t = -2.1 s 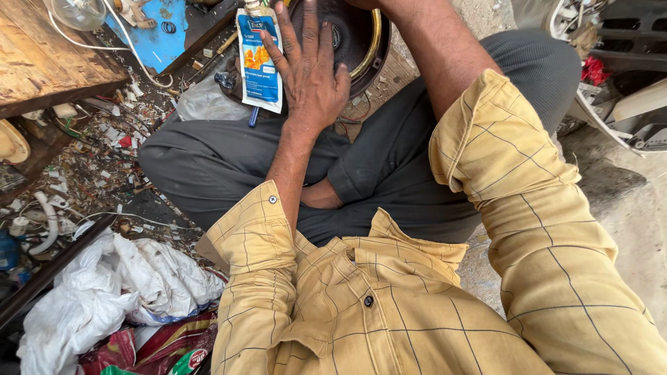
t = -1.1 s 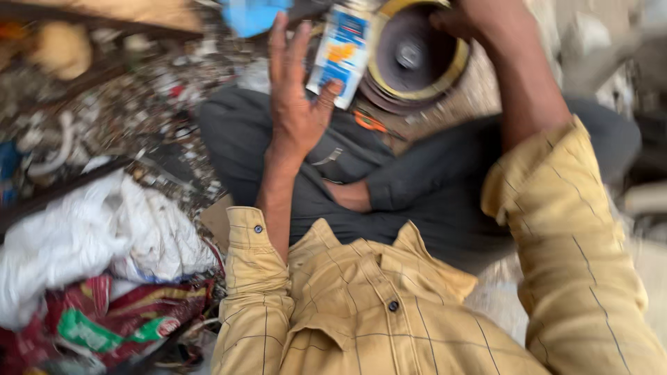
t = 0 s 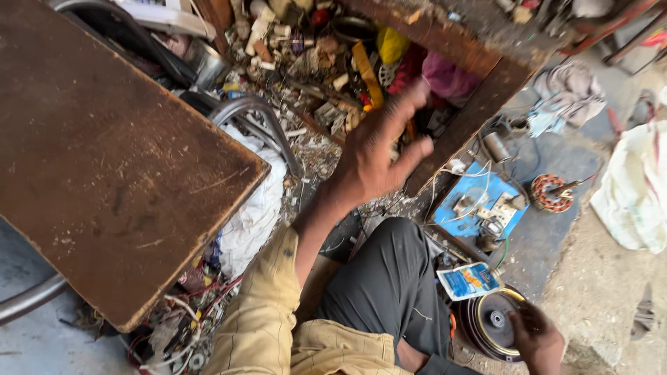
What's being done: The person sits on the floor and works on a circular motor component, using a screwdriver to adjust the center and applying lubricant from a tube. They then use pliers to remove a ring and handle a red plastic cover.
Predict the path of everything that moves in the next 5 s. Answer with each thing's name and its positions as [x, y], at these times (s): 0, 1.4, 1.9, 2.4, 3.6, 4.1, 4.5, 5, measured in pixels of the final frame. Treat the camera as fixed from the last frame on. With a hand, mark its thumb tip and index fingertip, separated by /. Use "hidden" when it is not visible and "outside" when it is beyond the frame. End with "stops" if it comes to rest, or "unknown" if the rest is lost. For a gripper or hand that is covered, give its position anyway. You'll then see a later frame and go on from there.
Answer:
blue-handled pliers: hidden hidden hidden hidden [380, 252] [385, 265] [372, 269] [532, 357]
right hand: [511, 309]/[524, 301] [482, 327]/[491, 313] [462, 310]/[470, 295] [394, 143]/[396, 131] [416, 288]/[399, 269] [398, 302]/[404, 278] [386, 288]/[390, 277] outside/[510, 369]

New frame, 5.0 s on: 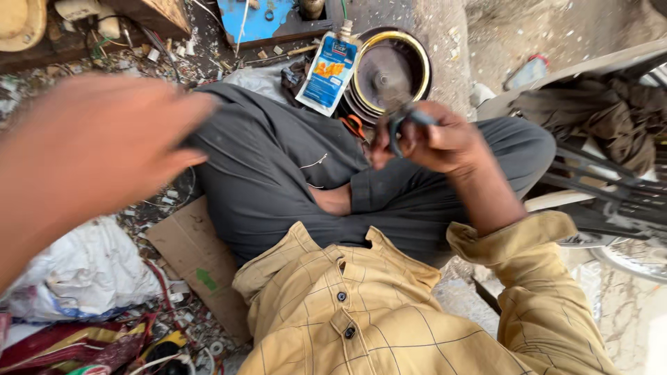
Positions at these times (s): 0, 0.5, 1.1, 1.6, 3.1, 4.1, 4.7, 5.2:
blue-handled pliers: [401, 115] [424, 89] [430, 84] [422, 81] [426, 84] [427, 84] [433, 87] [412, 91]
left hand: [201, 165]/[197, 116] [372, 119]/[373, 98] [380, 105]/[382, 98] [382, 103]/[382, 101] [392, 85]/[390, 95] [391, 88]/[391, 91] [389, 91]/[389, 91] [381, 100]/[374, 91]
right hand: [418, 129]/[395, 140] [438, 99]/[450, 96] [435, 102]/[461, 91] [423, 92]/[454, 85] [438, 92]/[470, 102] [434, 99]/[463, 89] [448, 104]/[446, 107] [433, 101]/[440, 98]

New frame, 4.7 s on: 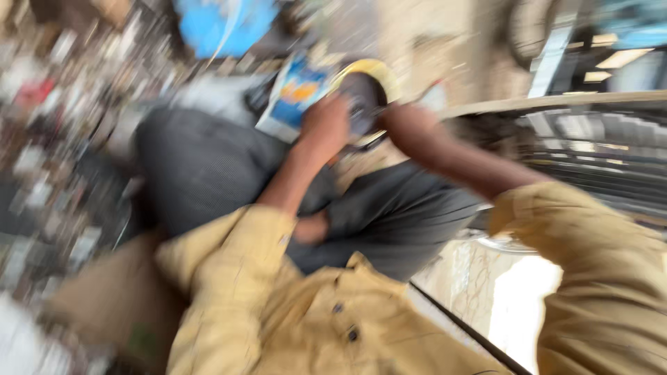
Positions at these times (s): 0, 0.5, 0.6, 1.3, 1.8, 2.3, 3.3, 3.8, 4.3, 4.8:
blue-handled pliers: [381, 111] [365, 115] [366, 110] [366, 104] [365, 116] [361, 112] [352, 108] [355, 94] [358, 80] [361, 63]
left hand: [343, 111]/[342, 111] [337, 120]/[331, 111] [337, 120]/[330, 111] [334, 116]/[329, 103] [327, 116]/[325, 108] [334, 122]/[330, 114] [329, 114]/[330, 114] [332, 133]/[335, 107] [324, 134]/[318, 118] [331, 94]/[315, 67]
right hand: [393, 128]/[390, 130] [382, 125]/[387, 123] [382, 121]/[391, 120] [381, 119]/[384, 113] [375, 124]/[388, 124] [385, 126]/[384, 114] [372, 109]/[376, 110] unknown

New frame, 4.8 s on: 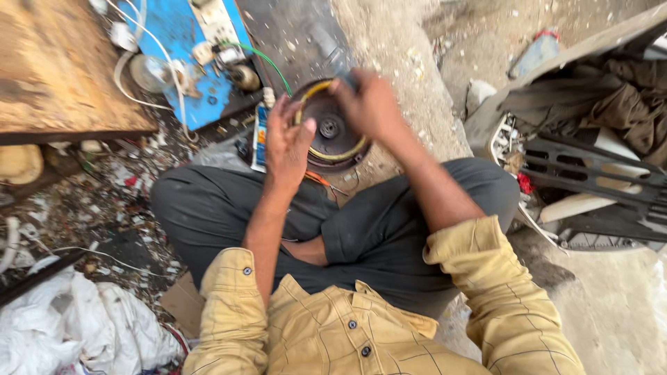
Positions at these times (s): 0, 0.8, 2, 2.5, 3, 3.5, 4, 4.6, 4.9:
blue-handled pliers: [346, 78] [351, 71] [363, 74] [363, 132] [350, 125] [360, 126] [361, 127] [355, 133] [360, 145]
gold trim ring: [333, 120] [332, 119] [333, 121] [345, 122] [350, 120] stops
left hand: [309, 124]/[297, 102] [313, 111]/[302, 87] [328, 151]/[318, 124] [319, 104]/[325, 62] [343, 95]/[332, 57] [336, 86]/[333, 49] [336, 84]/[332, 49] [338, 86]/[337, 83] [337, 89]/[340, 83]
right hand: [337, 87]/[349, 91] [358, 94]/[360, 73] [354, 84]/[375, 85] [362, 143]/[376, 130] [363, 133]/[378, 130] [366, 132]/[395, 136] [361, 129]/[387, 134] [365, 141]/[376, 139] [358, 144]/[373, 159]

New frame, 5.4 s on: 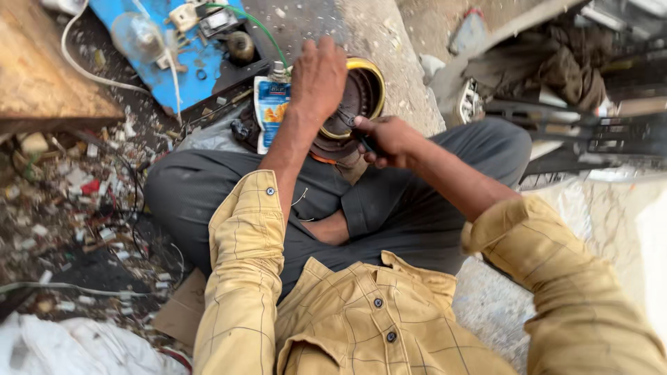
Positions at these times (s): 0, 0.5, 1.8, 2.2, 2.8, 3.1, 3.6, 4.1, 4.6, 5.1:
blue-handled pliers: [354, 127] [352, 136] [347, 118] [342, 112] [339, 78] [337, 57] [333, 17] stops
gold trim ring: [347, 98] [351, 102] [343, 96] [335, 92] [336, 87] [329, 89] [319, 92] [316, 93] [323, 85] [324, 84]
round reddish-brown fan motor cover: [340, 110] [343, 116] [330, 108] [324, 105] [325, 102] [323, 104] [306, 109] [300, 113] [307, 105] [309, 100]
left hand: [339, 56]/[333, 63] [334, 66]/[333, 62] [321, 59]/[330, 47] [312, 59]/[320, 48] [316, 66]/[312, 31] [315, 112]/[318, 110] [280, 129]/[296, 111] [302, 136]/[296, 120] [265, 126]/[299, 104] [297, 154]/[299, 90]
right hand: [353, 129]/[364, 135] [354, 138]/[360, 135] [347, 130]/[354, 126] [340, 121]/[353, 134] unknown

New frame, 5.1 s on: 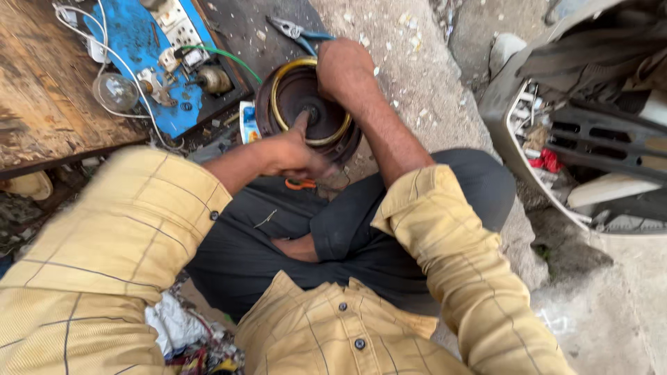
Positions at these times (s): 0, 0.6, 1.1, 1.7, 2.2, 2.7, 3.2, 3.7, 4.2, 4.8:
gold trim ring: [312, 102] [309, 102] [309, 103] [313, 100] [300, 43] outside outside stops
round reddish-brown fan motor cover: [310, 114] [308, 114] [309, 115] [313, 111] [312, 116] [312, 115] [299, 116] [284, 121] [299, 98] [292, 95]
left hand: [297, 167]/[304, 102] [279, 131]/[309, 111] [282, 148]/[303, 111] [339, 138]/[285, 65] [336, 75]/outside outside [310, 133]/[309, 107] [311, 118]/[322, 80] [323, 136]/[324, 79] [343, 138]/[351, 123]
right hand: [330, 76]/[330, 63] [330, 75]/[330, 61] [330, 75]/[333, 60] [333, 63]/[337, 51] [317, 26]/[333, 22] [333, 92]/[342, 74] [334, 90]/[330, 74] [337, 106]/[335, 89] [350, 92]/[350, 74] [352, 81]/[343, 60]

